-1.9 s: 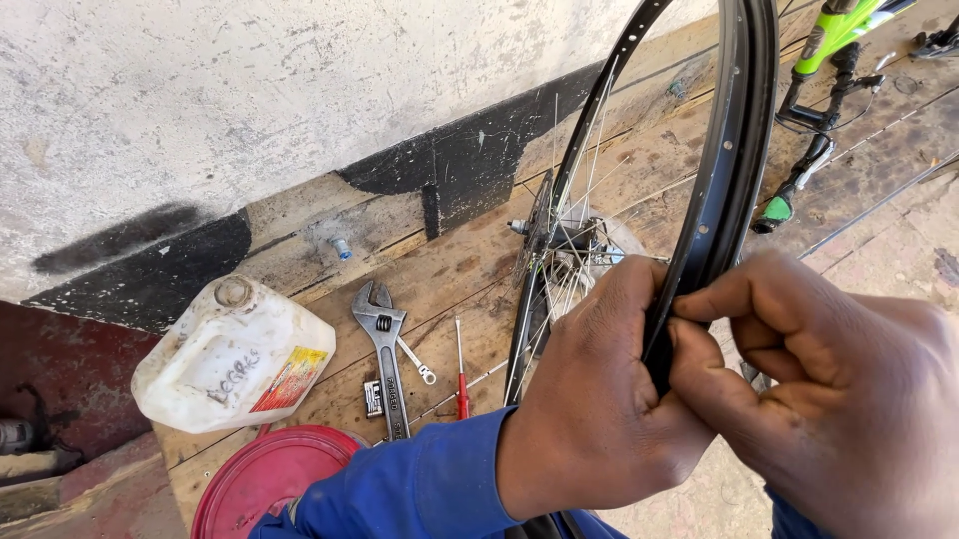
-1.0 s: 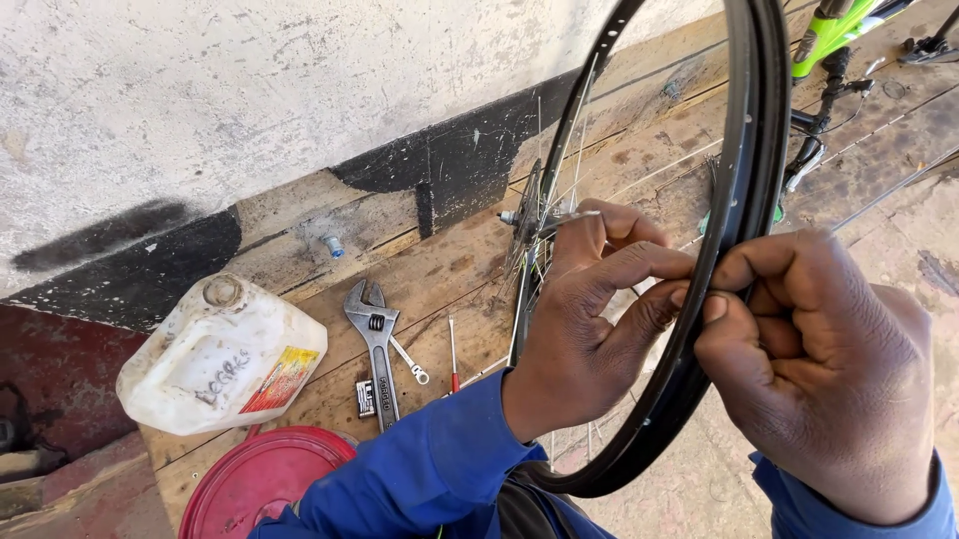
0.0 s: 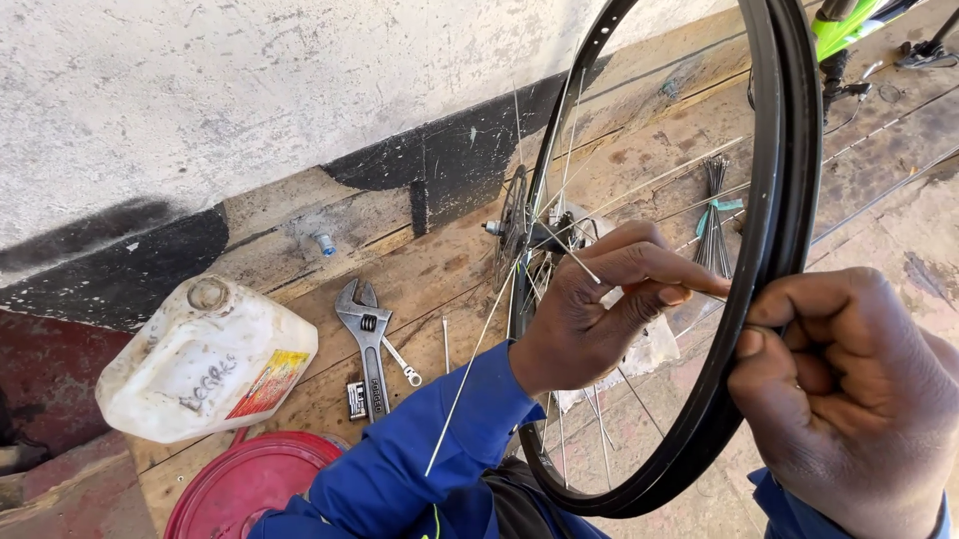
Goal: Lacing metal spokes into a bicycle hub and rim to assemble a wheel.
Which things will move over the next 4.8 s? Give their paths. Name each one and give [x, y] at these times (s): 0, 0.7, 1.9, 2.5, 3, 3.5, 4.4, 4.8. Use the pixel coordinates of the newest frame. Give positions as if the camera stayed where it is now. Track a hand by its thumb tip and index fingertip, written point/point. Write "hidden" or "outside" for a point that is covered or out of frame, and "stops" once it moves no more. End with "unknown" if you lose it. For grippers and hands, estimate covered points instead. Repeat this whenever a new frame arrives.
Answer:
black bicycle wheel with hub and spokes: [659, 243] [673, 246] [670, 250] [672, 250] [670, 250] [668, 255] [672, 261] [668, 263]
small silver spoke nipple: hidden hidden [760, 339] [758, 343] [756, 343] [750, 351] [742, 366] [740, 367]
left hand: [676, 284]/[716, 280] [699, 322]/[732, 317] [684, 330]/[713, 329] [686, 331]/[719, 330] [685, 334]/[719, 330] [685, 341]/[708, 321] [706, 458]/[725, 316] [703, 457]/[708, 333]
right hand: [749, 329]/[761, 325] [781, 348]/[801, 331] [776, 349]/[804, 336] [774, 357]/[801, 340] [772, 358]/[796, 341] [764, 365]/[791, 353] [760, 370]/[772, 368] [754, 369]/[766, 367]

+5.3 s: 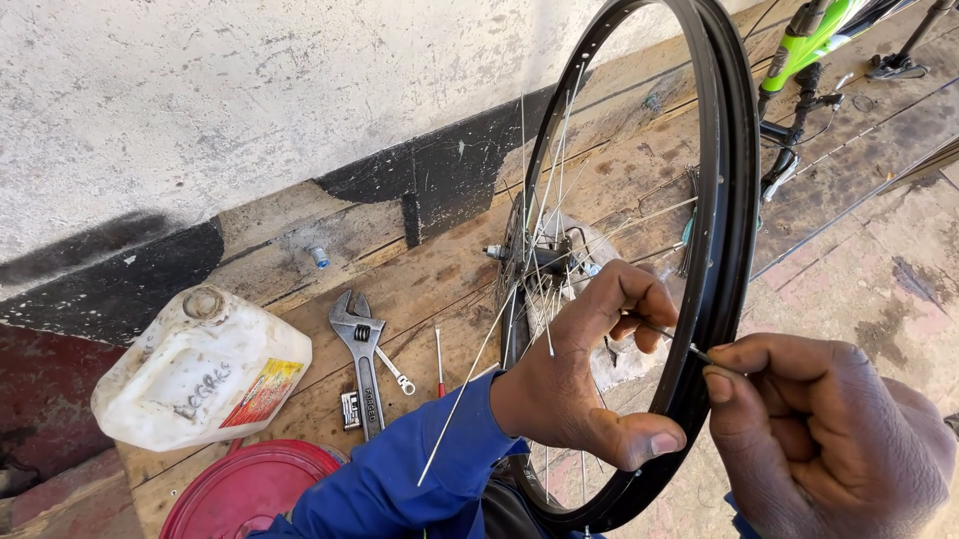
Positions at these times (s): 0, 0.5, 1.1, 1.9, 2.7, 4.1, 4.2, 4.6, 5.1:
small silver spoke nipple: [701, 356] [701, 352] [699, 350] [693, 345] [698, 351] hidden hidden [701, 362] [692, 381]
left hand: [663, 434]/[667, 323] [664, 436]/[667, 325] [667, 434]/[664, 328] [665, 431]/[658, 330] [671, 439]/[662, 337] [662, 441]/[659, 333] [668, 441]/[660, 335] [663, 452]/[656, 342] [657, 462]/[658, 348]
right hand: [714, 360]/[726, 358] [715, 356]/[728, 349] [712, 362]/[719, 357] [712, 343]/[726, 343] [727, 349]/[723, 365] [726, 353]/[726, 373] [713, 342]/[733, 368] [717, 394]/[740, 345] [681, 296]/[639, 253]

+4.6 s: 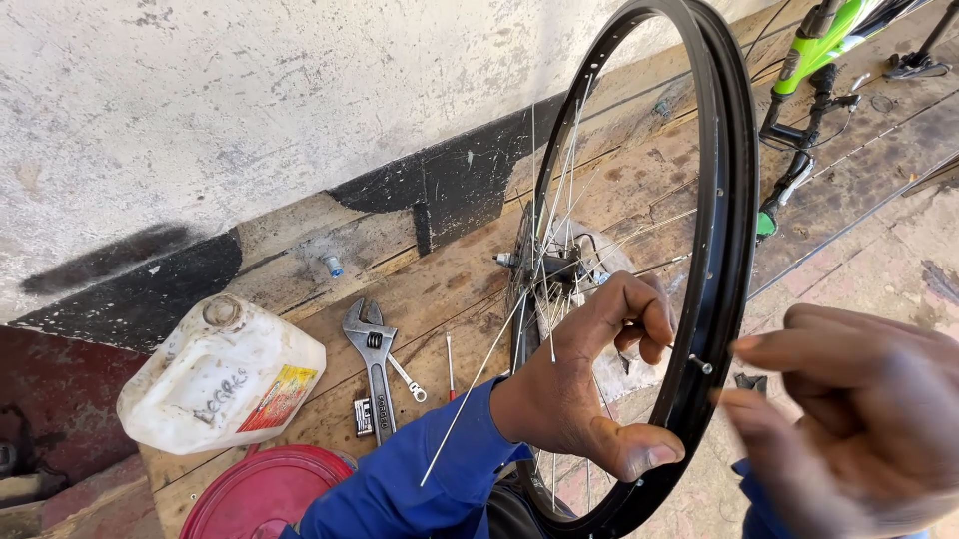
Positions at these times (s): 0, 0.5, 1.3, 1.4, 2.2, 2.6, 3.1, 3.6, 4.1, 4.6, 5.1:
black bicycle wheel with hub and spokes: [635, 262] [637, 272] [617, 290] [620, 287] [583, 260] [592, 263] [589, 266] [599, 262] [589, 259] [588, 258] [580, 256]
small silver spoke nipple: [703, 365] [694, 385] [603, 519] hidden hidden hidden hidden hidden hidden hidden hidden
left hand: [664, 454]/[659, 346] [660, 465]/[661, 352] [753, 383]/[694, 274] [709, 369]/[679, 244] [611, 395]/[620, 313] [616, 427]/[644, 305] [637, 406]/[641, 301] [636, 417]/[651, 305] [615, 406]/[635, 325] [626, 407]/[633, 312] [626, 422]/[635, 305]
right hand: [719, 397]/[742, 348] [684, 300]/[642, 258] [676, 249]/[666, 267] [658, 261]/[634, 231] [608, 282]/[611, 280] [628, 288]/[640, 316] [626, 334]/[617, 327] [613, 350]/[607, 336] [597, 362]/[593, 342] [703, 333]/[717, 321] [652, 306]/[657, 313]

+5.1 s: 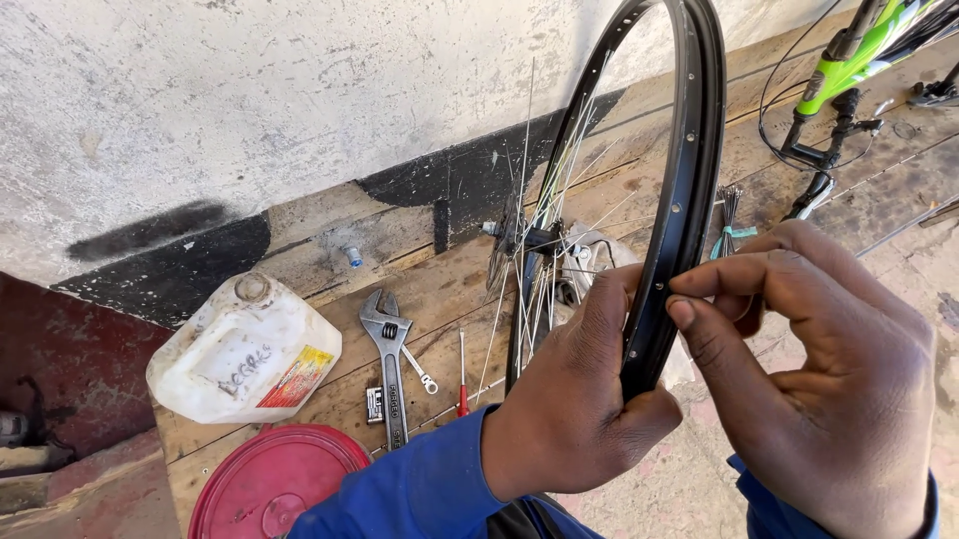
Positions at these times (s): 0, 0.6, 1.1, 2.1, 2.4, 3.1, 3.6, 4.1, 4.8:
black bicycle wheel with hub and spokes: [614, 240] [626, 244] [628, 247] [642, 249] stops
left hand: [653, 397]/[665, 288] [670, 397]/[677, 283] [693, 402]/[687, 299] [674, 338]/[680, 329] [677, 326]/[696, 325] [682, 328]/[695, 327] [675, 322]/[685, 324] [677, 330]/[693, 325] [679, 331]/[693, 329]
right hand: [686, 284]/[689, 292] [692, 268]/[691, 291] [693, 311]/[692, 300] [712, 333]/[714, 336] [719, 332]/[717, 337] [713, 333]/[714, 334] [702, 338]/[701, 327] [718, 342]/[724, 336] [720, 338]/[722, 339]

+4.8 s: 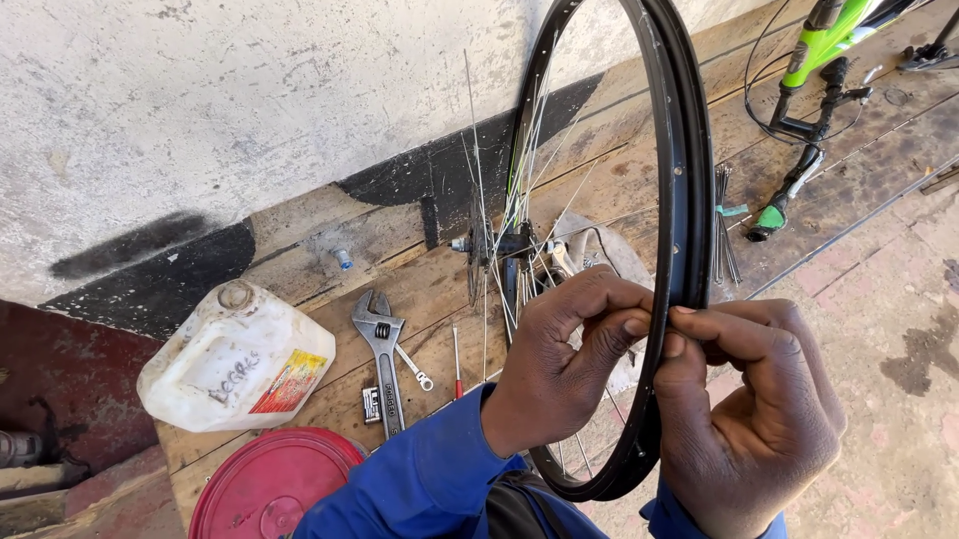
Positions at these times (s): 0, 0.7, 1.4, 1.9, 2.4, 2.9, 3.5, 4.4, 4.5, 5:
small silver spoke nipple: hidden [672, 334] [667, 342] [662, 345] [657, 346] [654, 348] [659, 344] [661, 341] [665, 336] [667, 322]
left hand: [639, 316]/[658, 313] [649, 329]/[667, 322] [644, 335]/[668, 330] [641, 332]/[667, 338] [641, 338]/[665, 345] [638, 319]/[674, 344] [637, 327]/[655, 337] [640, 327]/[648, 341] [640, 325]/[646, 343] [641, 310]/[651, 330]
right hand: [684, 320]/[685, 321] [706, 348]/[729, 311] [708, 354]/[705, 316] [704, 357]/[688, 323] [698, 357]/[686, 324] [693, 356]/[676, 323] [701, 357]/[691, 314] [704, 353]/[699, 314] [708, 370]/[718, 322] [637, 443]/[638, 454]

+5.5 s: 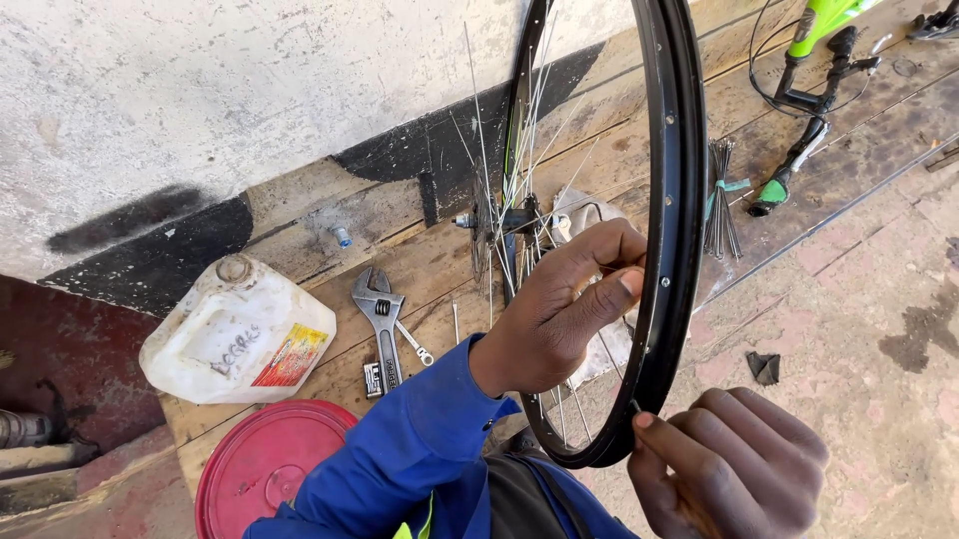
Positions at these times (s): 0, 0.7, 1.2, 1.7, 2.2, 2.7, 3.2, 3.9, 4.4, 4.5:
black bicycle wheel with hub and spokes: [602, 214] [594, 212] [593, 226] [559, 158] [546, 176] [498, 196] [506, 216] [500, 213] [499, 206] [494, 205]
small silver spoke nipple: [635, 407] [617, 415] [648, 314] [530, 197] [475, 179] [412, 174] [414, 173] [400, 151] [404, 131] [403, 134]
small silver spoke nipple: [665, 281] [638, 284] [657, 140] [609, 44] [587, 30] [523, 42] [549, 63] [541, 44] stops
left hand: [638, 270]/[646, 294] [618, 267]/[630, 295] [577, 280]/[593, 232] [572, 214]/[537, 124] [514, 191]/[490, 126] [457, 189]/[438, 117] [449, 202]/[425, 108] [428, 203]/[406, 91] [440, 161]/[386, 73] [469, 174]/[427, 112]
right hand: [651, 413]/[639, 425] [602, 432]/[626, 394] [654, 332]/[710, 328] [617, 146]/[626, 100] [628, 22]/[635, 16] [544, 161]/[535, 166] [539, 200]/[539, 220] [532, 293]/[530, 271] [628, 221]/[602, 241] [640, 221]/[603, 237]

